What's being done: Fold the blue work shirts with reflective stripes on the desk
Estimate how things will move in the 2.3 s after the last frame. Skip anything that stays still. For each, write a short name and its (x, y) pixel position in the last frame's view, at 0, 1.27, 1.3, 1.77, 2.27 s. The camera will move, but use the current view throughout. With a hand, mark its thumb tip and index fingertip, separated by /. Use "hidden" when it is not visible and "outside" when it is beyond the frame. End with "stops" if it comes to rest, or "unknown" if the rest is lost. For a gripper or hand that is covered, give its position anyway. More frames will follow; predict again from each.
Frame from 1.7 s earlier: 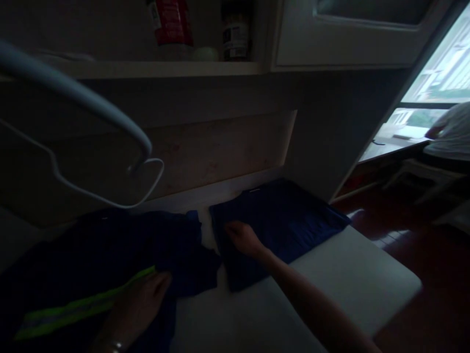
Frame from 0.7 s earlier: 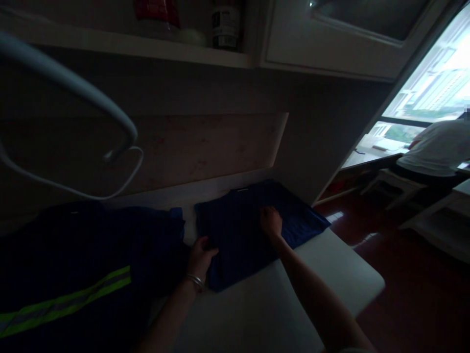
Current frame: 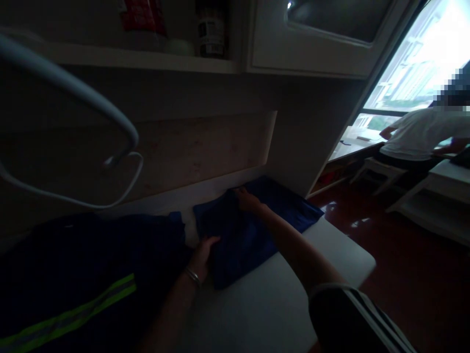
navy work shirt with reflective stripe: (251, 230) (273, 307) (275, 308) (265, 292) (266, 291)
right hand: (241, 204)/(233, 191) outside/(361, 347) (356, 343)/(346, 327) (307, 244)/(303, 244) (346, 213)/(345, 212)

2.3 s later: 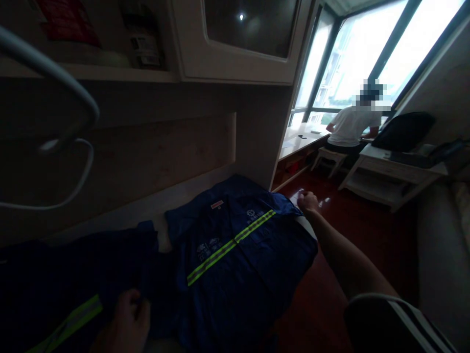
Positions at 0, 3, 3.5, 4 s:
navy work shirt with reflective stripe: (239, 275) outside outside outside
left hand: (143, 298)/(139, 298) outside unknown
right hand: (297, 194)/(297, 194) (79, 253)/(43, 244) (115, 278)/(109, 266) (184, 228)/(181, 230)

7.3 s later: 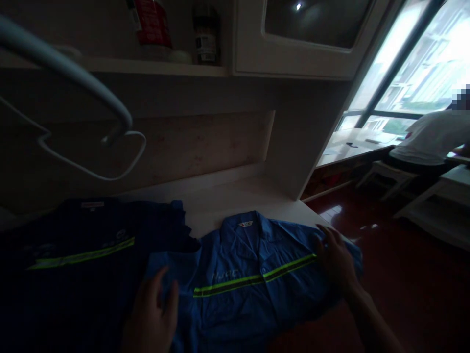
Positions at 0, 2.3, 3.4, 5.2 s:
lighter blue work shirt with reflective stripe: (253, 289) (84, 300) outside outside
left hand: (176, 280)/(168, 268) (47, 242)/(37, 241) (85, 288)/(87, 273) (110, 332)/(115, 322)
right hand: (316, 237)/(317, 223) (160, 218)/(165, 203) (137, 265)/(138, 250) (261, 279)/(263, 272)

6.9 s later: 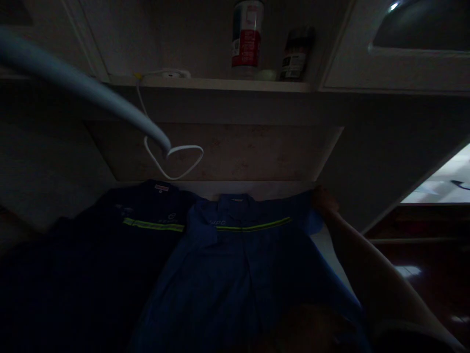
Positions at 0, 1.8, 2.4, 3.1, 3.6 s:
lighter blue work shirt with reflective stripe: (246, 275) hidden (245, 289) (243, 287) (242, 279)

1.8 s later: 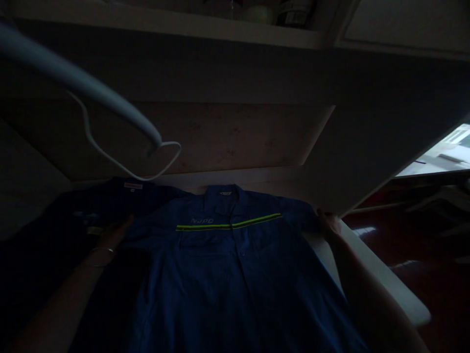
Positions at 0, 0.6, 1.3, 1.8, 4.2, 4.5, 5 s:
lighter blue work shirt with reflective stripe: hidden (237, 280) (234, 282) (233, 287) outside outside outside

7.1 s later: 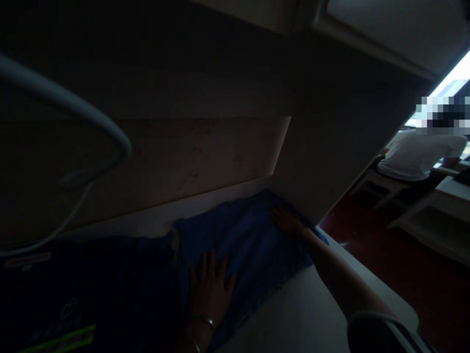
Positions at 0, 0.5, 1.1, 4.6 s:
navy work shirt with reflective stripe: (73, 309) (73, 309) (73, 309) outside
lighter blue work shirt with reflective stripe: (242, 255) (238, 258) (240, 254) (284, 245)
left hand: (231, 277)/(226, 257) (211, 229)/(206, 221) (212, 244)/(210, 229) outside
right hand: (272, 218)/(270, 209) (257, 199)/(257, 195) (260, 197)/(261, 191) (181, 299)/(178, 285)

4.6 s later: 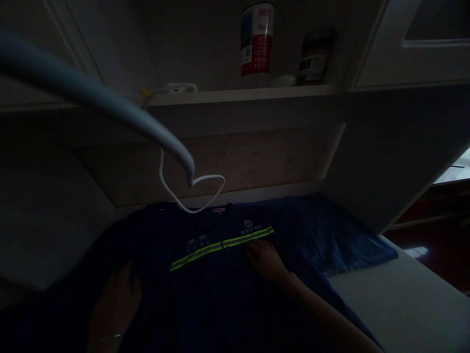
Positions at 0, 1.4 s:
navy work shirt with reflective stripe: (220, 289) (232, 299)
left hand: (136, 274)/(132, 262) (161, 265)/(162, 255)
right hand: (247, 251)/(243, 244) (286, 218)/(291, 212)

